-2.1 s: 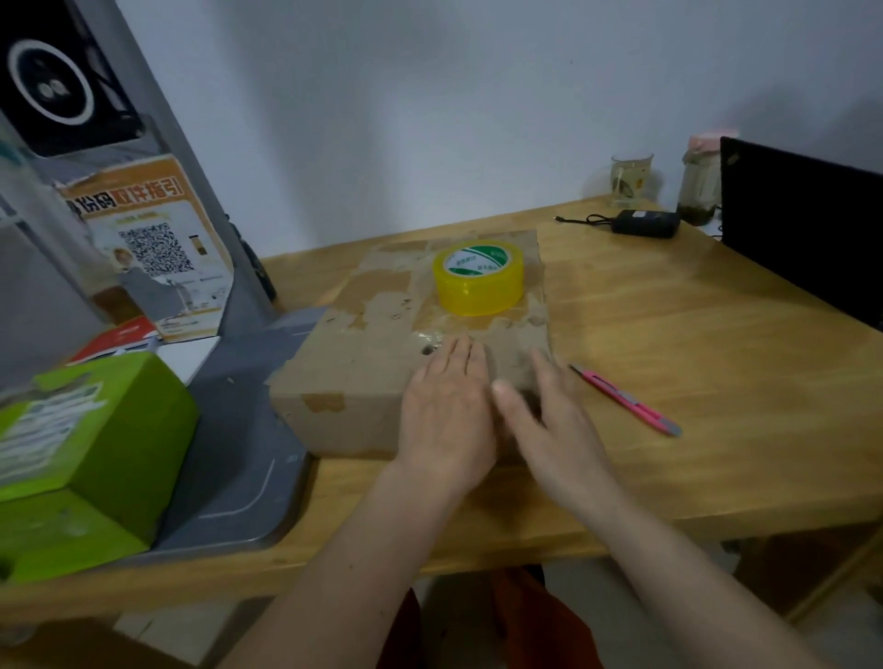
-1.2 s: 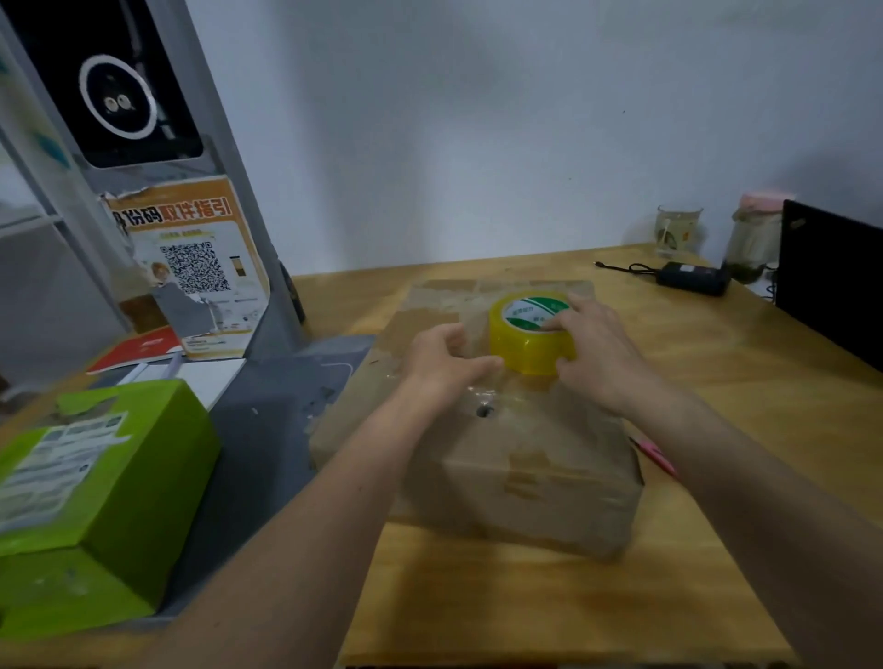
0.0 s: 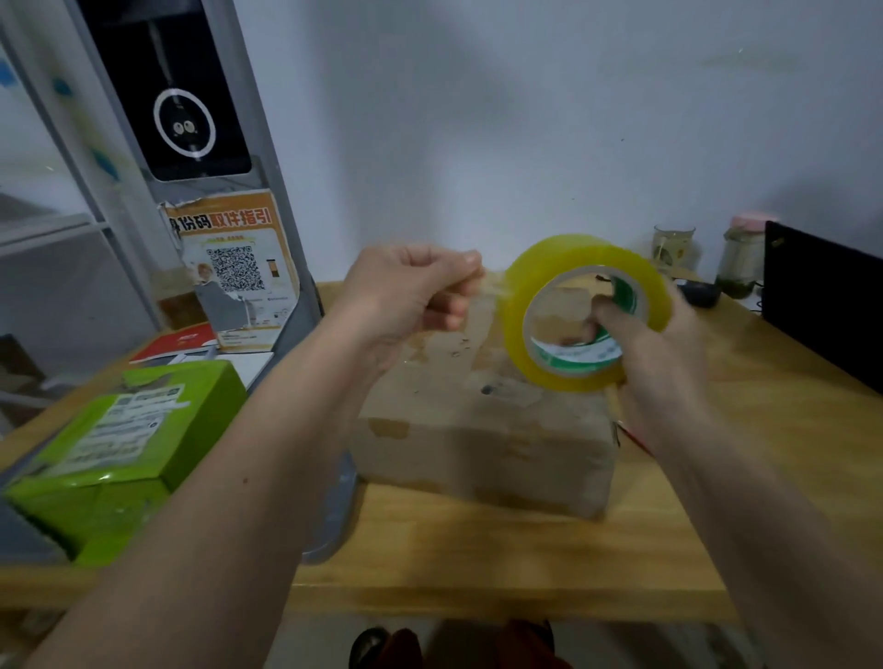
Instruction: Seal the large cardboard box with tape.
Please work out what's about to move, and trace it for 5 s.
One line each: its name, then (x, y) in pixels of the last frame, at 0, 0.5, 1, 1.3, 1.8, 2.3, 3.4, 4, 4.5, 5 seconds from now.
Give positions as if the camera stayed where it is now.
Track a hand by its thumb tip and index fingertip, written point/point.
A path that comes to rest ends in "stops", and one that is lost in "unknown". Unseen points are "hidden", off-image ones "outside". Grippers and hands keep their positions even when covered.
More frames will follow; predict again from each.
yellow roll of packing tape: (585, 313) (616, 356) (597, 358) (597, 357) (606, 358) (608, 357) (606, 366) (596, 370) (582, 364) (592, 362)
left hand: (477, 262)/(480, 277) (418, 337)/(423, 357) (428, 354)/(422, 371) (424, 362)/(416, 372) (404, 364)/(411, 346) (469, 378)/(464, 341) (489, 404)/(474, 368) (560, 439)/(533, 372) (526, 457)/(479, 369) (579, 469)/(532, 365)
right hand: (588, 300)/(603, 269) (612, 317)/(627, 279) (598, 327)/(567, 288) (599, 326)/(564, 289) (605, 324)/(568, 287) (604, 324)/(569, 289) (595, 329)/(556, 316) (581, 335)/(571, 276) (592, 338)/(587, 290) (594, 344)/(620, 286)

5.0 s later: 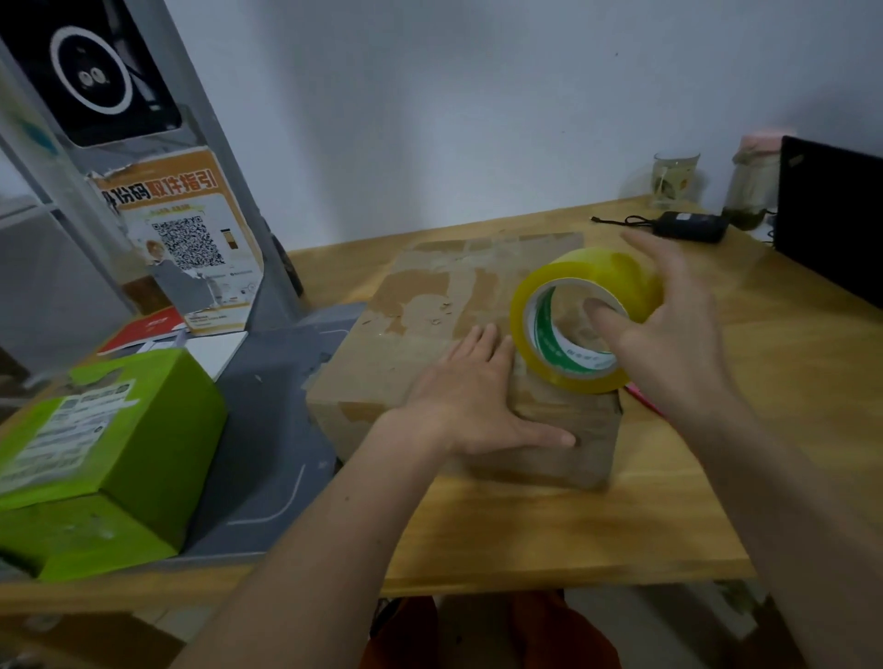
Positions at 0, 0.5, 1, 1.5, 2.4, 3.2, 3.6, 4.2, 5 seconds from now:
large brown cardboard box: (469, 359) (469, 359) (469, 359) (469, 359) (469, 350) (466, 318) (411, 339) stops
yellow roll of packing tape: (585, 320) (682, 342) (685, 435) (686, 433) (672, 413) (541, 76) (384, 116) (571, 84) (567, 269)
left hand: (575, 441)/(519, 326) (573, 442)/(507, 325) (577, 440)/(527, 333) (671, 431)/(661, 355) (423, 345)/(390, 317) (392, 334)/(412, 367) (370, 216)/(367, 149) (342, 222)/(357, 151) (375, 215)/(402, 197)
right hand: (587, 297)/(616, 226) (699, 329)/(690, 260) (696, 422)/(692, 371) (690, 416)/(686, 371) (669, 413)/(698, 397) (545, 86)/(553, 150) (416, 98)/(462, 112) (619, 25)/(604, 13) (584, 250)/(579, 242)

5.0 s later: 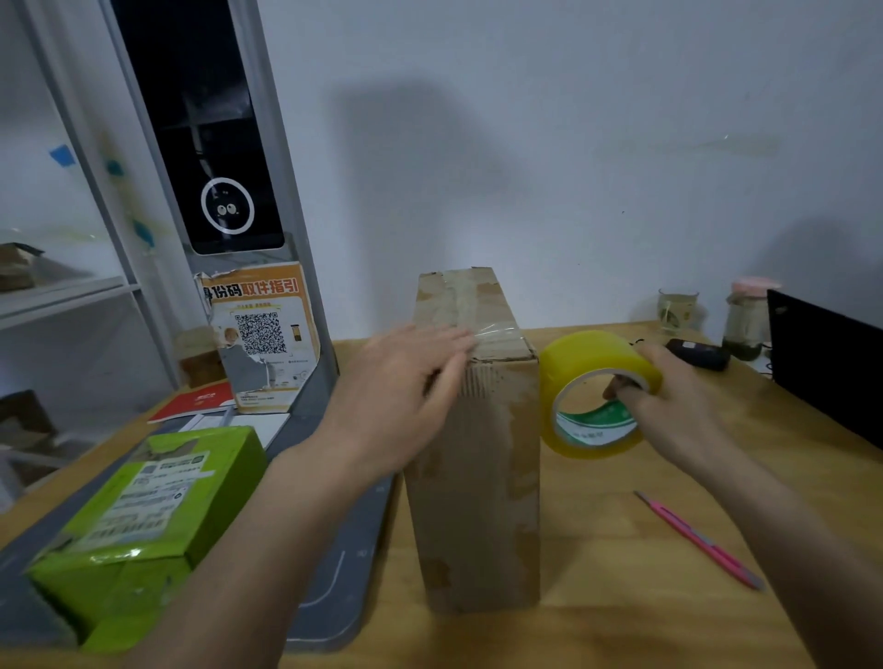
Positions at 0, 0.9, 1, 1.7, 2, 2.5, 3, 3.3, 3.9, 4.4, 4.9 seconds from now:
large brown cardboard box: (473, 439) (450, 442) (446, 440) (417, 446) (460, 467) (488, 482) (481, 479) stops
yellow roll of packing tape: (597, 395) (561, 387) (547, 380) (500, 364) (454, 351) (406, 441) (454, 439) (565, 431) (562, 435) (556, 432) (550, 434)
left hand: (469, 352)/(480, 335) (519, 333)/(446, 313) (501, 335)/(433, 307) (432, 352)/(367, 291) (383, 389)/(327, 368) (383, 502)/(348, 445) (387, 508)/(372, 448) (386, 512)/(371, 446) (484, 498)/(414, 437) (528, 534)/(458, 435) (560, 547)/(494, 431)
right hand: (611, 381)/(607, 374) (585, 374)/(582, 357) (575, 368)/(578, 354) (487, 394)/(484, 382) (462, 362)/(468, 351) (422, 444)/(425, 441) (475, 436)/(472, 422) (577, 418)/(571, 404) (569, 408)/(566, 409) (559, 428)/(560, 415) (560, 429)/(559, 420)

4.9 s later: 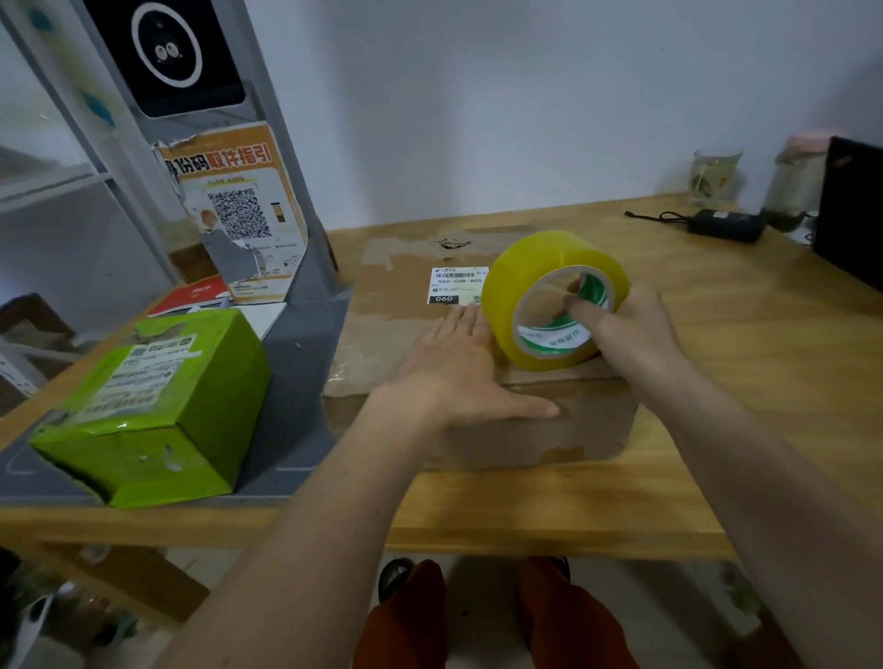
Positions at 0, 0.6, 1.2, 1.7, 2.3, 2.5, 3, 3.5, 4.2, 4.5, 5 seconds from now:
large brown cardboard box: (480, 348) (480, 348) (480, 348) (480, 348) (472, 348) (464, 342) (516, 310) (517, 294) (513, 291) (511, 288) (438, 320)
yellow roll of packing tape: (555, 299) (691, 358) (691, 371) (689, 377) (684, 353) (674, 304) (508, 98) (646, 75) (702, 184) (678, 177) (538, 157)
left hand: (558, 410)/(494, 301) (552, 403)/(482, 299) (704, 409)/(627, 294) (488, 332)/(428, 300) (444, 326)/(388, 300) (421, 312)/(373, 299) (535, 189)/(480, 112) (556, 213)/(510, 142) (535, 214)/(500, 132) (625, 237)/(607, 124) (357, 163)/(326, 187)
right hand: (566, 293)/(566, 284) (711, 334)/(701, 310) (715, 361)/(704, 336) (653, 415)/(660, 399) (630, 368)/(605, 377) (620, 324)/(602, 343) (555, 102)/(598, 150) (682, 39)/(697, 71) (697, 167)/(699, 167) (673, 160)/(677, 159) (505, 200)/(478, 232)

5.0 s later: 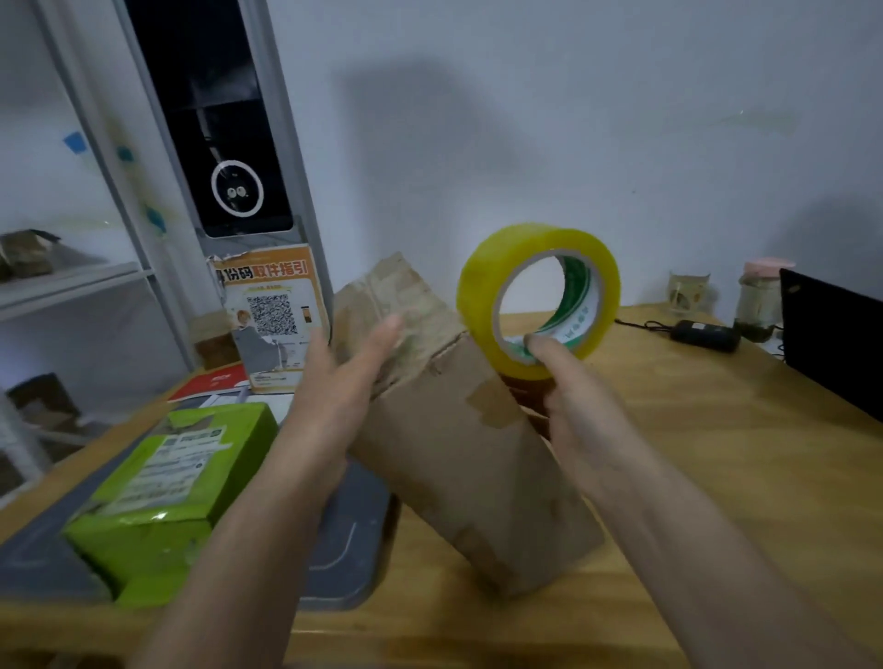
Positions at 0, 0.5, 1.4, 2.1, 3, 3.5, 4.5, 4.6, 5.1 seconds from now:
large brown cardboard box: (455, 428) (428, 391) (470, 435) stops
yellow roll of packing tape: (538, 302) (493, 321) (572, 446) (577, 378) (591, 374) (588, 374) (548, 357) (552, 359) (538, 358)
pink utility knife: (718, 514) (718, 514) (718, 514) (718, 514) (680, 491) (686, 486) (684, 477) (677, 488) (695, 519)
left hand: (403, 310)/(369, 316) (418, 417)/(392, 420) (496, 442)/(503, 383) (584, 436)/(546, 365) (633, 407)/(604, 374) (629, 410)/(601, 373) (589, 372)/(561, 345) (592, 374)/(563, 346) (578, 368)/(547, 344)
right hand: (514, 335)/(490, 354) (482, 325)/(484, 334) (543, 437)/(531, 423) (577, 354)/(568, 344) (676, 499)/(686, 489) (690, 493)/(667, 485) (702, 485)/(679, 462) (704, 509)/(676, 482) (572, 531)/(546, 482)

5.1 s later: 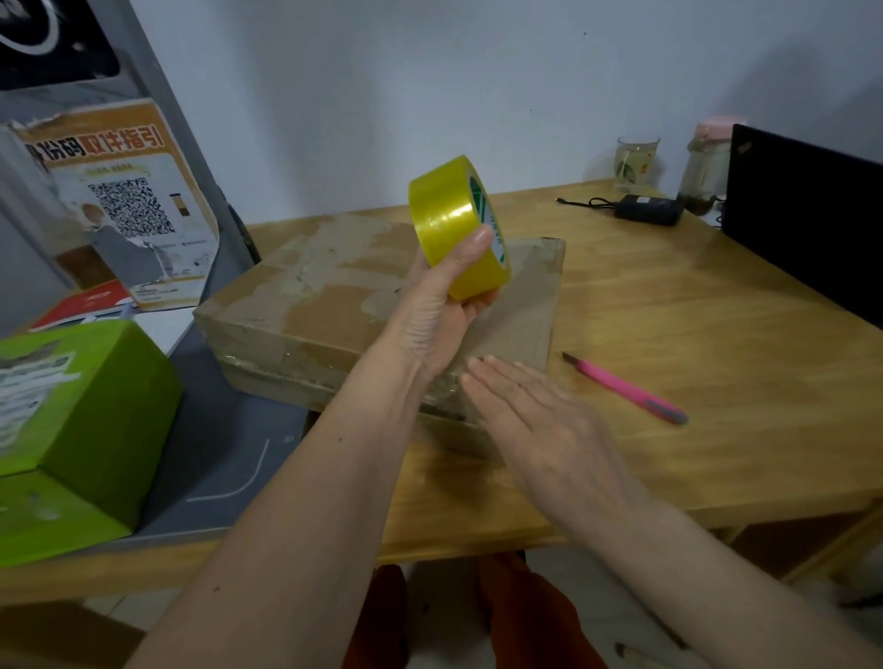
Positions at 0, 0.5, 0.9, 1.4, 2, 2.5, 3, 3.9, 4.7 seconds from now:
large brown cardboard box: (384, 331) (384, 331) (384, 331) (384, 331) (396, 332) (387, 329) (430, 339) (409, 362) (409, 362)
yellow roll of packing tape: (458, 228) (460, 228) (456, 229) (450, 229) (223, 203) (176, 229) (194, 296) (478, 275) (450, 388)
left hand: (501, 230)/(473, 214) (500, 232)/(479, 218) (495, 237)/(476, 220) (492, 248)/(464, 224) (279, 222)/(190, 182) (207, 225)/(187, 212) (236, 292)/(218, 268) (399, 380)/(410, 371) (322, 222)/(311, 243)
right hand: (503, 423)/(473, 377) (479, 374)/(492, 310) (475, 420)/(480, 349) (464, 387)/(455, 334) (510, 351)/(496, 330) (558, 331)/(524, 316) (577, 271)/(596, 261) (497, 251)/(486, 226) (432, 416)/(425, 358)

